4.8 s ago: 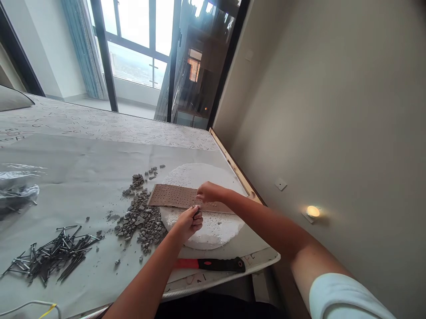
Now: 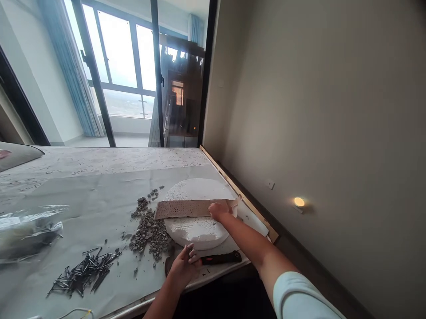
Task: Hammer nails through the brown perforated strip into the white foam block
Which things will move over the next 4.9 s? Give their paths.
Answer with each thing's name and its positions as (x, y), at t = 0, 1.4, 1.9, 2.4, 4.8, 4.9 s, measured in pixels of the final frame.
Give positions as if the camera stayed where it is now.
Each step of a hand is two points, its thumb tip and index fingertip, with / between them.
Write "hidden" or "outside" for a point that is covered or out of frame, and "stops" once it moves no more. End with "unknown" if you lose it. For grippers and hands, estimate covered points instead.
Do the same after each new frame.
small bunch of nails: (189, 255) (176, 273) (184, 262) hidden hidden hidden
left hand: (190, 244)/(192, 245) (179, 259)/(181, 262) (186, 254)/(187, 255) (218, 265)/(219, 272) unknown
right hand: (209, 214)/(210, 210) (199, 210)/(199, 208) (206, 222)/(204, 222) (220, 273)/(219, 279) outside outside

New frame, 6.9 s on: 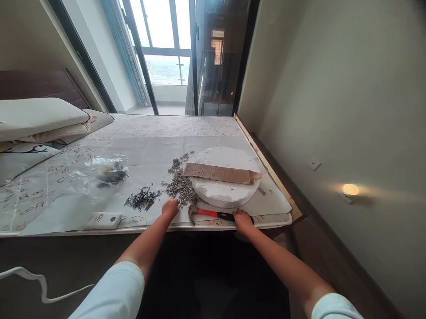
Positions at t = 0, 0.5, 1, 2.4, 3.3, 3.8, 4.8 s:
red and black claw hammer: (217, 214) (213, 215) (251, 222) hidden (226, 175) (219, 182) (224, 176)
left hand: (179, 205)/(178, 205) (174, 197)/(174, 198) (188, 176)/(187, 178) (214, 169)/(212, 176) stops
right hand: (239, 222)/(235, 216) (233, 230)/(232, 227) (251, 253)/(257, 254) unknown

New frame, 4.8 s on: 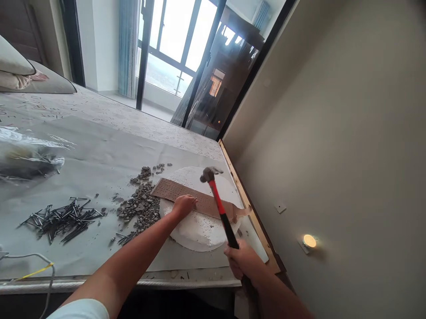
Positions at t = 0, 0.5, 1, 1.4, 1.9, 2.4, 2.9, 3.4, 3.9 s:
red and black claw hammer: (223, 214) (218, 222) (224, 211) (220, 214) (215, 226) (222, 217) (214, 228) (227, 269) (235, 298)
left hand: (197, 200)/(194, 206) (197, 200)/(193, 206) (197, 199)/(193, 206) (197, 200)/(194, 206) (196, 200)/(194, 207) (190, 196)/(194, 197) (190, 190)/(190, 191) (146, 203)/(147, 203) (120, 240)/(119, 246)
right hand: (222, 252)/(228, 251) (223, 255)/(228, 252) (224, 255)/(228, 251) (222, 257)/(226, 252) (221, 264)/(226, 259) (223, 261)/(227, 256) (219, 268)/(224, 263) outside outside

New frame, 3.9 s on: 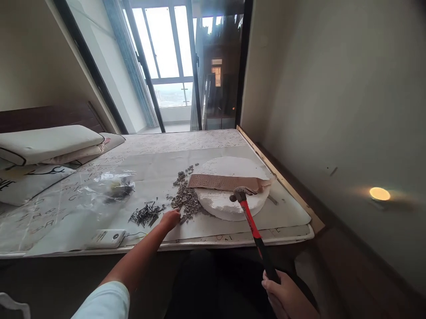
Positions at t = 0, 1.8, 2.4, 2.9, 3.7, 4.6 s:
red and black claw hammer: (257, 237) (265, 217) (241, 185) (237, 185) (233, 193) (239, 184)
left hand: (177, 219)/(178, 223) (222, 179)/(219, 186) stops
right hand: (256, 277)/(266, 286) (267, 249)/(276, 255) (244, 208)/(254, 211) (240, 212)/(248, 211) (243, 217)/(246, 213) (243, 213)/(246, 210)

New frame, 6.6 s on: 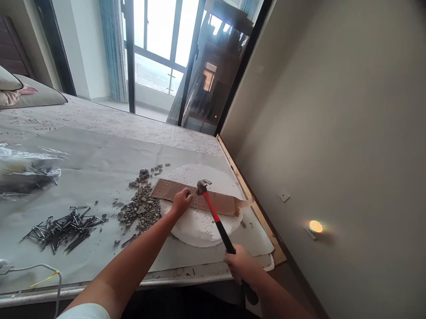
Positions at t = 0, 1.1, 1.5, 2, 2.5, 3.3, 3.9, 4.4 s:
red and black claw hammer: (218, 222) (207, 247) (205, 222) (206, 203) (214, 219) (237, 224) (233, 215) (221, 214)
left hand: (189, 197)/(191, 198) (176, 257)/(178, 256) unknown
right hand: (224, 262)/(227, 260) (202, 301)/(211, 302) (196, 260)/(205, 263) (201, 226)/(207, 230) (207, 260)/(214, 262) (227, 260)/(235, 265) (224, 242)/(229, 247) (214, 240)/(218, 246)

